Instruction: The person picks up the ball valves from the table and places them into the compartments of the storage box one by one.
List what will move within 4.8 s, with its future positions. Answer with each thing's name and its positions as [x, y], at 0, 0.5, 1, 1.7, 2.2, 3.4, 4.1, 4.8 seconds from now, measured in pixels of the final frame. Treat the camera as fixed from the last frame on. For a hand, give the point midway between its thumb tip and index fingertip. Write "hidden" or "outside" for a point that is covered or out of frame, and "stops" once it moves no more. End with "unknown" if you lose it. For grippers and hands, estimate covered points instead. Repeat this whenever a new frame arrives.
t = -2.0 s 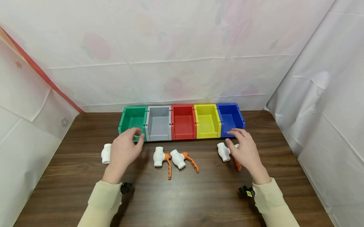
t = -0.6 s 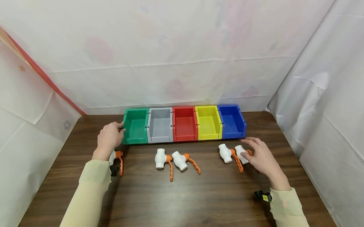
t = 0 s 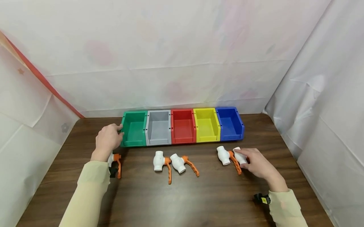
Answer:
white ball valve with orange handle: [242, 157] [241, 156] [242, 154] [243, 144] [241, 136] [238, 127] [235, 119] [230, 120]
right hand: [234, 158] [233, 158] [234, 156] [235, 145] [234, 138] [230, 128] [227, 122] [223, 122]

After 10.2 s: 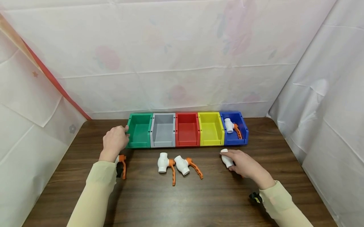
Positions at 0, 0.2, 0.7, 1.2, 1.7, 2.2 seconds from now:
white ball valve with orange handle: [229, 159] [229, 159] [229, 159] [229, 155] [227, 148] [225, 141]
right hand: [221, 162] [221, 162] [221, 162] [221, 159] [219, 151] [216, 144]

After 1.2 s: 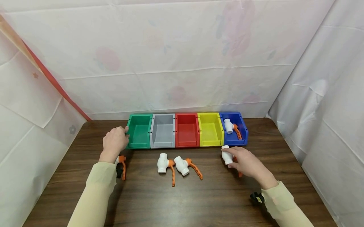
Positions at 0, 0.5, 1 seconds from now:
white ball valve with orange handle: [229, 156] [226, 148] [224, 142]
right hand: [221, 159] [218, 151] [216, 145]

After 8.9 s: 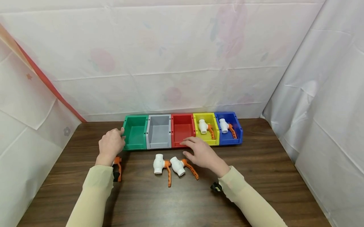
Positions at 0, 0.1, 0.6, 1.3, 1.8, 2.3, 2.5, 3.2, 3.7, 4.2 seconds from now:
white ball valve with orange handle: [179, 166] [179, 166] [179, 167] [179, 167] [179, 167] [178, 165] [178, 164] [179, 157] [181, 145] [181, 136]
right hand: [176, 150] [175, 154] [173, 171] [171, 170] [170, 170] [170, 168] [170, 168] [171, 160] [173, 148] [173, 138]

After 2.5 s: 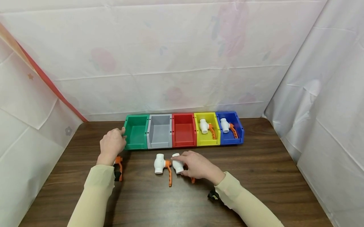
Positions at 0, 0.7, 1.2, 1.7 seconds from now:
white ball valve with orange handle: [179, 163] [180, 157] [182, 144] [182, 135]
right hand: [171, 167] [172, 160] [174, 148] [174, 138]

